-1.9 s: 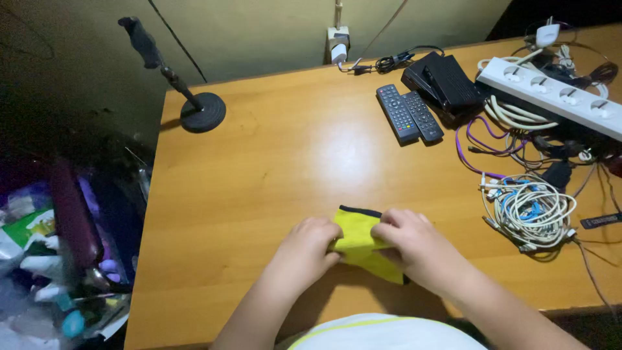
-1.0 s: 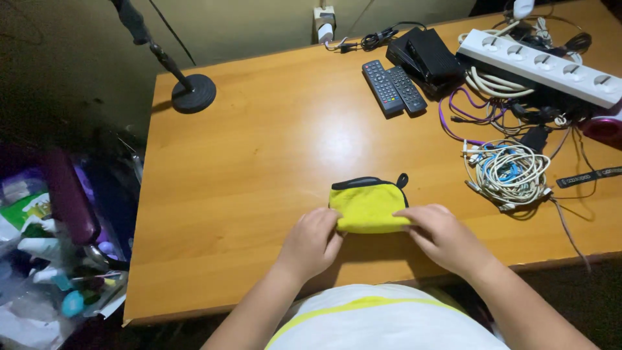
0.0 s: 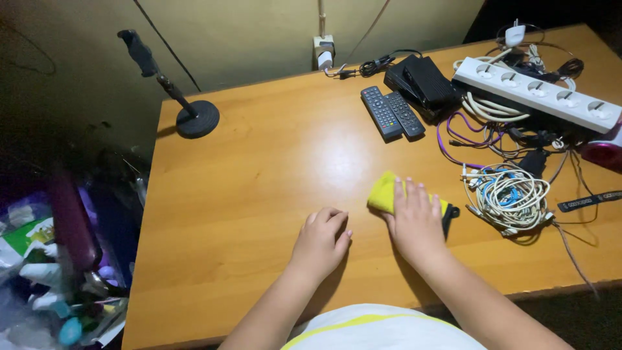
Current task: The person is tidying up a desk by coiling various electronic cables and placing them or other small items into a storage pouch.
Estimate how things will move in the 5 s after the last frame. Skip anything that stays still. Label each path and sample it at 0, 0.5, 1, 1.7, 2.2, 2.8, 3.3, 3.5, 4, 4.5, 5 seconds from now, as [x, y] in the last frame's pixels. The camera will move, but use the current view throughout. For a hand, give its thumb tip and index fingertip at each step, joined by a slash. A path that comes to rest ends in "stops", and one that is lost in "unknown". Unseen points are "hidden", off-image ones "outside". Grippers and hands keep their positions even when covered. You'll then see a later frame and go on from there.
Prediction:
yellow cloth with black trim: [398, 198] [421, 191] [421, 200] stops
small black ribbed receiver box: [429, 81] [429, 81] [411, 65] [385, 71] [319, 124] [329, 124] [340, 147] [351, 155] [367, 160] [347, 149] [338, 136]
large black set-top box with cord: [408, 93] [408, 93] [408, 93] [408, 93] [408, 93] [408, 93] [408, 93] [408, 93] [414, 85] [390, 60] [391, 58]
left hand: [349, 232]/[345, 216] [376, 154]/[378, 144] [367, 155]/[372, 146] [352, 144]/[357, 137] [301, 117]/[319, 117] [299, 119]/[315, 116] [316, 132]/[323, 130] [331, 138]/[333, 141] [353, 151]/[341, 140] [337, 144]/[322, 137] [328, 134]/[312, 125]
right hand: [384, 215]/[400, 181] [418, 184]/[437, 160] [415, 65]/[438, 42] [377, 91]/[396, 53] [329, 137]/[314, 97] [406, 217]/[409, 179] [412, 171]/[425, 160] [427, 116]/[448, 94] [415, 118]/[455, 89] [407, 101]/[433, 44] [395, 96]/[428, 50]

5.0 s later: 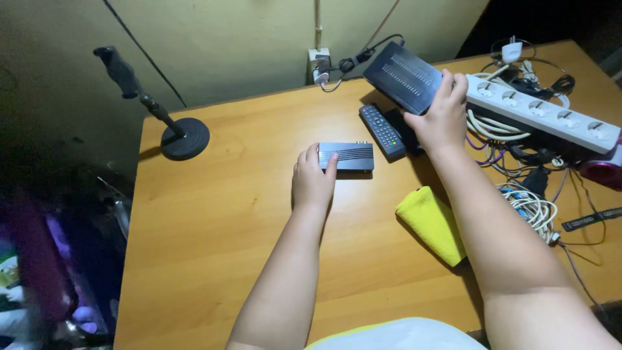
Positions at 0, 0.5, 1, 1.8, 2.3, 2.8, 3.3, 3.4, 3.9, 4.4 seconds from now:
small black ribbed receiver box: [346, 157] [390, 164] stops
large black set-top box with cord: [404, 78] [421, 96] [433, 109] stops
white USB cable: [533, 209] [533, 209] [513, 217] [548, 185] [416, 174] [329, 184] [348, 190] [349, 180] [296, 196] [293, 229]
left hand: [333, 154]/[315, 144] [356, 177]/[353, 154] [427, 228]/[431, 212] [434, 239]/[437, 217] [417, 206]/[401, 164] [325, 165]/[331, 152] [304, 182]/[306, 170] [284, 174]/[286, 164] [231, 168]/[234, 161] [272, 185]/[268, 174]
right hand: [404, 115]/[441, 70] [419, 124]/[454, 101] [518, 214]/[524, 195] [554, 183]/[554, 180] [431, 162]/[443, 153] [371, 225]/[376, 159] [555, 168]/[549, 162] [598, 155]/[585, 160] [465, 223]/[445, 165] [514, 174]/[506, 161]

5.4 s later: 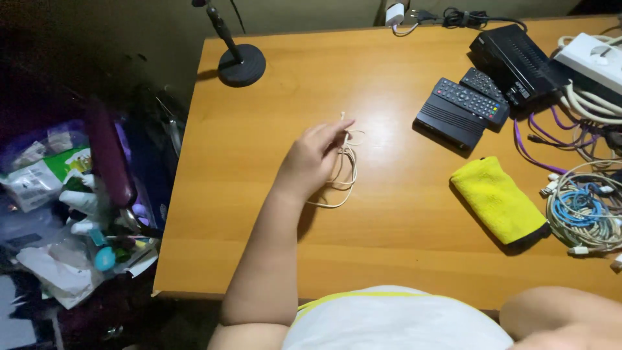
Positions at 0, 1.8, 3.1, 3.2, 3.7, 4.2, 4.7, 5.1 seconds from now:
yellow cloth with black trim: [498, 201] [498, 201] [498, 201] [498, 201] [469, 171] [432, 208] [383, 151] [371, 108]
small black ribbed receiver box: [449, 123] [449, 123] [422, 48] stops
long black remote control: [470, 102] [470, 102] [446, 31] [455, 47] stops
white USB cable: [341, 170] [440, 155] [413, 118] [421, 116] [451, 115] [453, 121] [470, 122] [463, 95]
left hand: [338, 146]/[350, 122] [240, 121]/[223, 100] [315, 136]/[323, 132] [318, 133]/[325, 129] [336, 138]/[336, 120] [340, 135]/[341, 124] [337, 111]/[340, 101] [341, 114]/[349, 97]

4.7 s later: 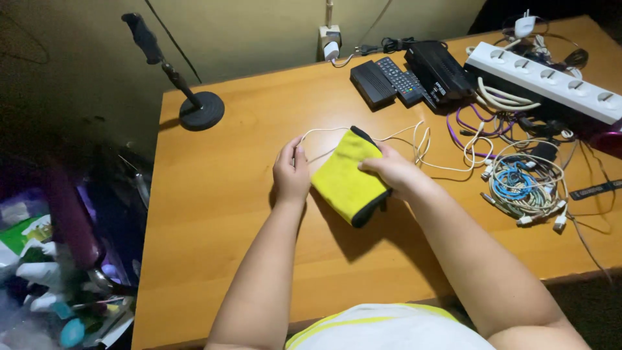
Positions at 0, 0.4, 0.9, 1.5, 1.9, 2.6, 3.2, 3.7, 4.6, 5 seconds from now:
yellow cloth with black trim: [350, 178] [330, 138] [330, 156] [318, 147] [324, 138] [321, 145] [327, 143] [333, 122] [337, 133] [357, 108]
white USB cable: [418, 141] [406, 120] [405, 122] [395, 122] [403, 121] [403, 121] [416, 114] [410, 116] [402, 123] [404, 120]
left hand: [302, 148]/[303, 139] [306, 151]/[310, 135] [311, 146]/[308, 143] [312, 149]/[312, 138] [320, 154]/[321, 143] [318, 158]/[319, 147] [329, 155]/[324, 140] [306, 148]/[307, 141] [329, 153]/[328, 142] [304, 148]/[302, 148]
right hand: [360, 164]/[358, 147] [358, 126]/[335, 126] [331, 149]/[320, 152] [326, 150]/[314, 147] [335, 142]/[332, 135] [330, 152]/[326, 144] [335, 157]/[331, 150] [354, 123]/[345, 117] [345, 144]/[340, 132] [374, 111]/[369, 104]

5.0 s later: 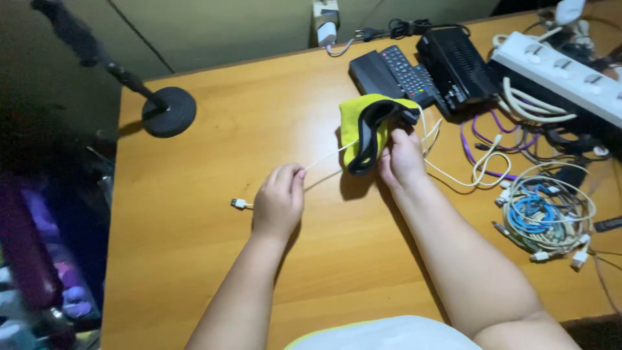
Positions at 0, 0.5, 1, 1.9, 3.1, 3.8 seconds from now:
yellow cloth with black trim: [369, 126] [337, 168] [330, 167] [328, 170] [339, 150] [324, 159]
white USB cable: [430, 146] [420, 152] [422, 148] [424, 144] [410, 139] [406, 140]
left hand: [301, 173]/[299, 171] [322, 187]/[322, 172] [317, 175]/[316, 170] [334, 183]/[325, 163] [302, 181]/[301, 177] [302, 179]/[300, 176]
right hand: [390, 121]/[384, 111] [344, 174]/[339, 165] [357, 157]/[342, 146] [345, 175]/[335, 164] [358, 137]/[342, 126] [343, 151]/[337, 144]

